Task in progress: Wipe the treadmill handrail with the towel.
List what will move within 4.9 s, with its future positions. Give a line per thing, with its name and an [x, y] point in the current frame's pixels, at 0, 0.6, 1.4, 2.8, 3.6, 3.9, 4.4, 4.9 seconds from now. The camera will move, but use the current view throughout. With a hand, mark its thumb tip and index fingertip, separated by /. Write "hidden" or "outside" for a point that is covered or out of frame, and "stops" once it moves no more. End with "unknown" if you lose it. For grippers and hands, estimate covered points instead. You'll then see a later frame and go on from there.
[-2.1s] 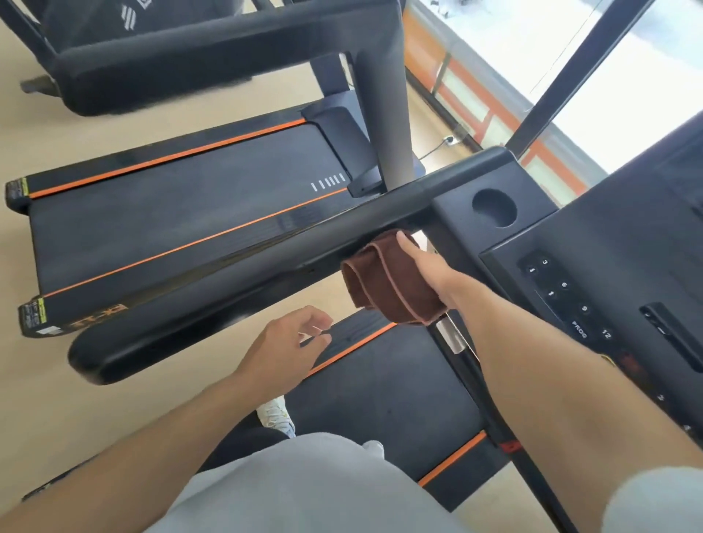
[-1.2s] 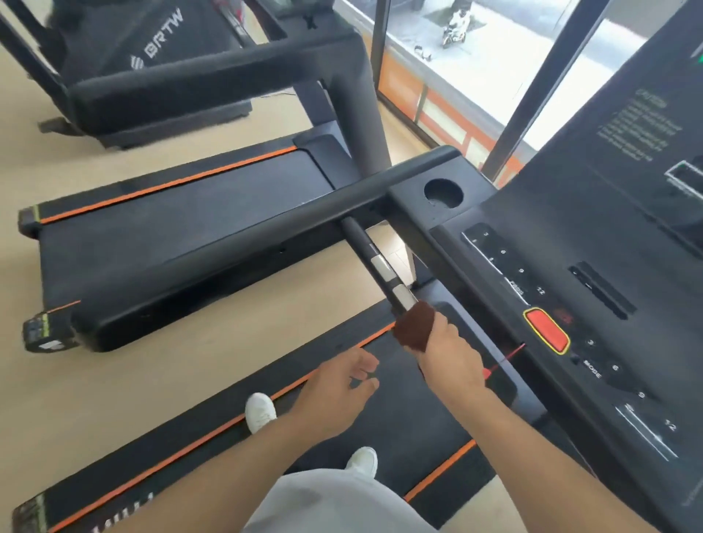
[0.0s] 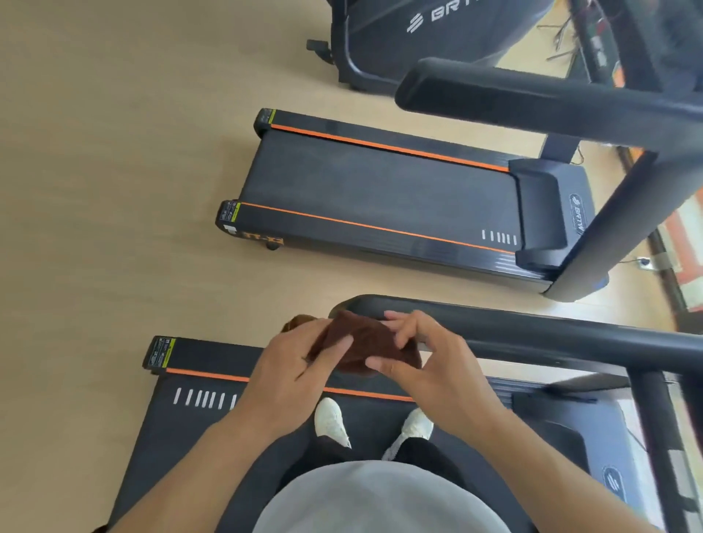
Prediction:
brown towel: [360, 341] [359, 321] [387, 325] [388, 337] [624, 350] [665, 343] [506, 299] outside
left hand: [347, 334]/[354, 346] [300, 307]/[300, 284] [379, 355]/[368, 281] [367, 361]/[346, 301] [564, 361]/[571, 309] [549, 333]/[551, 282] [574, 285]/[569, 246] [646, 340]/[658, 298]
right hand: [367, 366]/[399, 358] [351, 347]/[363, 291] [385, 349]/[381, 289] [359, 343]/[354, 298] [625, 359]/[645, 318] outside [524, 301]/[526, 314] outside

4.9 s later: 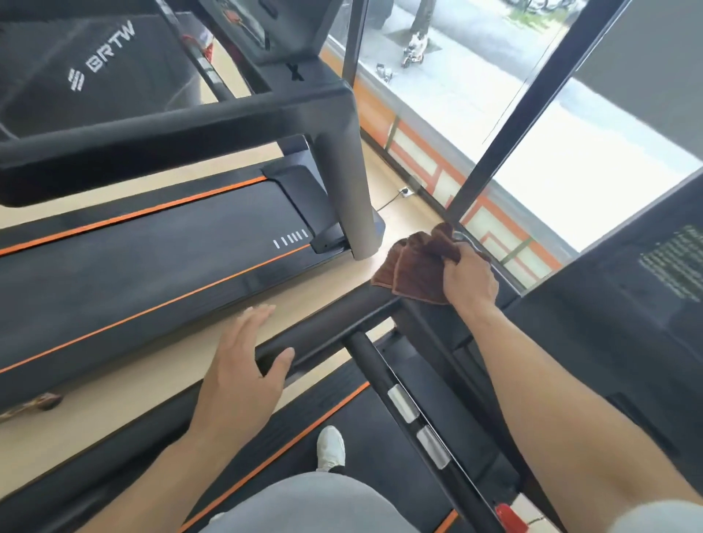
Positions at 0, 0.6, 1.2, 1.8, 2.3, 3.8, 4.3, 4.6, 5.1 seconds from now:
brown towel: [421, 267] [278, 365] [349, 376] [437, 336] [421, 313] [385, 341] [365, 339] stops
left hand: [286, 347]/[276, 304] [284, 341]/[288, 339] [357, 418]/[360, 374] [386, 329]/[393, 346] [392, 310]/[387, 309] [357, 335]/[355, 317] [343, 319]/[346, 308] [346, 314]/[350, 301] [333, 309]/[344, 297]
right hand: [454, 252]/[449, 246] [330, 332]/[304, 328] [343, 388]/[347, 347] [467, 318]/[438, 316] [428, 302]/[419, 291] [413, 311]/[390, 310] [378, 324]/[360, 309] [385, 323]/[356, 296] [366, 290]/[371, 301]

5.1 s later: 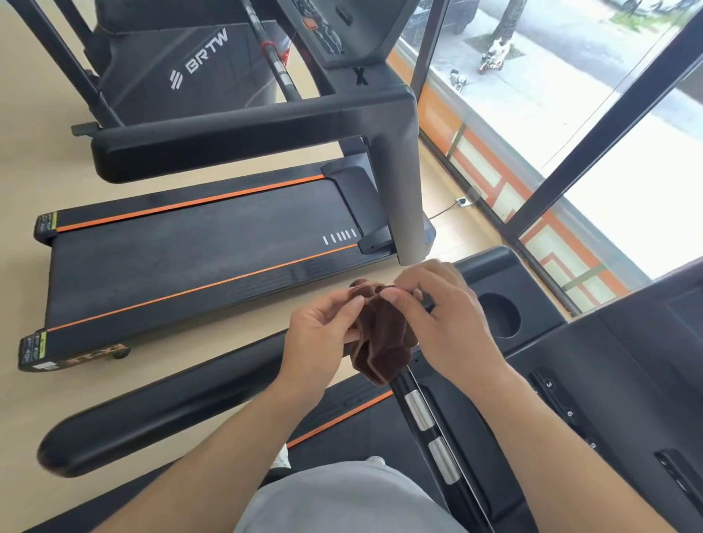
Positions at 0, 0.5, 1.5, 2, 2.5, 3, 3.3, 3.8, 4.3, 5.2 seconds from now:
brown towel: [381, 333] [382, 334] [390, 331] [423, 287] [372, 248] [387, 317] [377, 325] [374, 307] [472, 291] [447, 298]
left hand: [357, 303]/[368, 293] [361, 306]/[377, 295] [374, 284]/[382, 275] [342, 314]/[344, 310] [260, 169]/[268, 168] [308, 320]/[315, 318] [312, 315]/[318, 322] [326, 309]/[321, 333] [403, 289]/[409, 252] [386, 317]/[388, 297]
right hand: [388, 288]/[392, 299] [383, 286]/[374, 297] [384, 293]/[385, 279] [517, 166]/[509, 175] [518, 133]/[503, 153] [479, 290]/[465, 301] [449, 292]/[442, 299] [416, 281]/[450, 280] [548, 272]/[556, 262] [433, 280]/[463, 265]

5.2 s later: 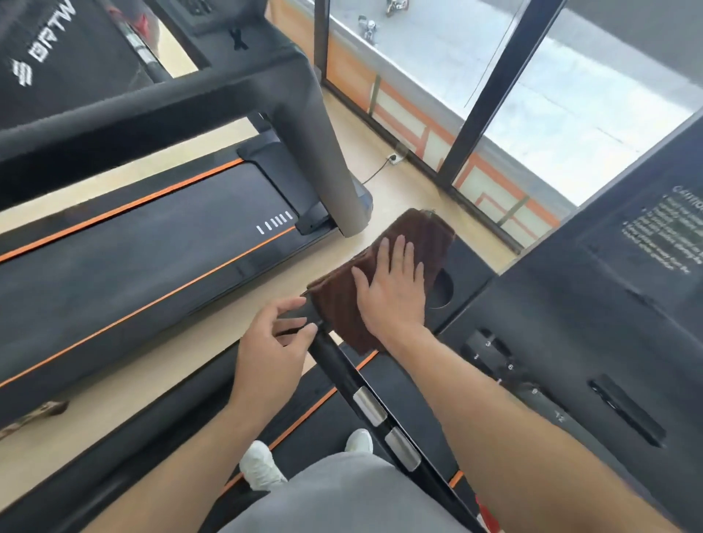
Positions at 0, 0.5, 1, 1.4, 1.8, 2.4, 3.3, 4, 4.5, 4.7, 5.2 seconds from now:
brown towel: [379, 280] [396, 312] [397, 309] [398, 308] [401, 306] [420, 276] [325, 357] outside outside outside outside
left hand: [311, 326]/[308, 303] [326, 337]/[329, 320] [317, 347]/[318, 331] [341, 342]/[345, 327] [347, 363]/[353, 353] [300, 372]/[304, 362] [272, 511]/[277, 504] outside outside outside outside
right hand: [360, 266]/[389, 241] [392, 291]/[418, 305] [387, 289]/[406, 294] [392, 291]/[415, 282] [401, 307]/[400, 294] [432, 246]/[467, 239] [330, 389]/[319, 343] outside outside outside outside

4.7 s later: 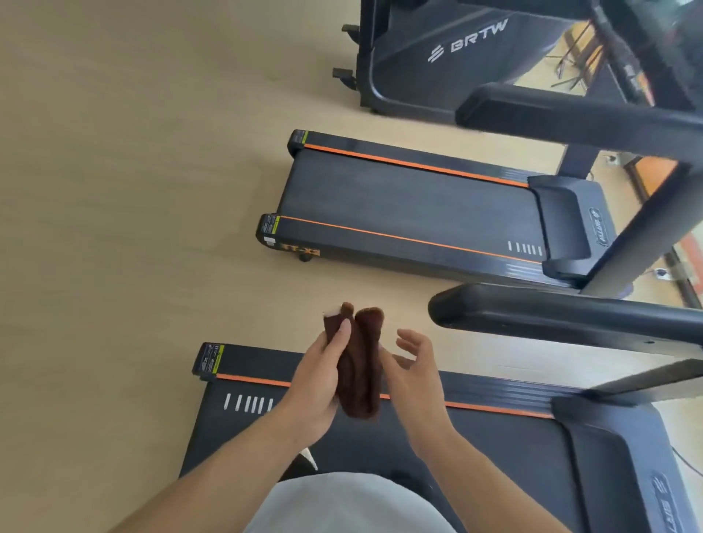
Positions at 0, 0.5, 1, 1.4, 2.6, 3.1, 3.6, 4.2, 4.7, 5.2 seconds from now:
brown towel: [357, 360] [306, 278] [375, 149] [423, 92] [497, 89] [569, 95] [626, 103] [557, 89] [490, 86] [535, 93]
left hand: [347, 325]/[361, 326] [288, 254]/[297, 254] [365, 191]/[379, 164] [374, 119]/[385, 117] [504, 87]/[500, 94] unknown
right hand: [376, 342]/[395, 325] [336, 264]/[320, 256] [388, 137]/[381, 122] [459, 74]/[458, 47] [499, 81]/[530, 99] [570, 98]/[612, 96] [652, 101]/[683, 109] [575, 88]/[569, 104] [491, 82]/[510, 92] [534, 98]/[569, 92]

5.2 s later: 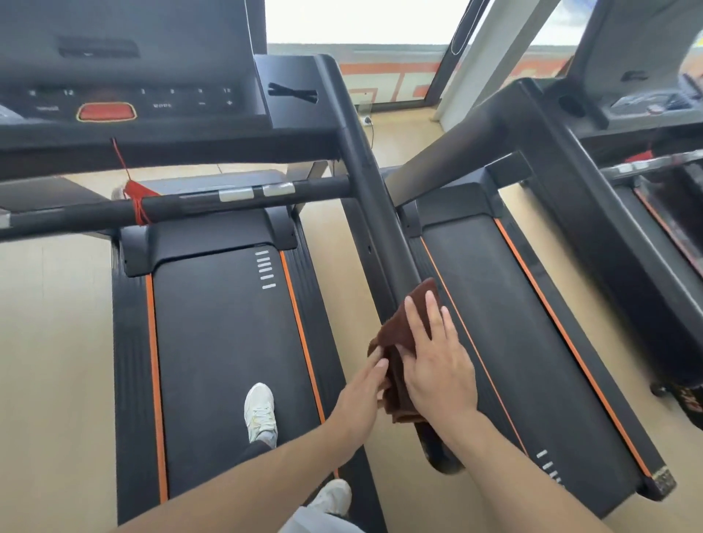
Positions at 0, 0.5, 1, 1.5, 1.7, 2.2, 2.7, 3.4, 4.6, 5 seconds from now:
brown towel: [404, 346] [353, 208] [369, 211] [429, 351] [449, 401] [424, 494] [417, 468] [459, 375] [356, 223] [347, 179]
left hand: [386, 358]/[390, 343] [306, 252]/[313, 240] [313, 273]/[327, 277] [397, 377]/[397, 366] [436, 416]/[406, 382] [425, 421]/[423, 419] [402, 387]/[419, 407] [415, 348]/[392, 317] [297, 217]/[308, 204] [265, 165]/[272, 151]
right hand: [402, 344]/[416, 298] [353, 181]/[356, 154] [390, 179]/[385, 196] [454, 330]/[443, 332] [476, 388]/[473, 386] [444, 465]/[427, 430] [430, 419]/[415, 418] [545, 407]/[569, 408] [363, 219]/[365, 185] [339, 159]/[348, 126]

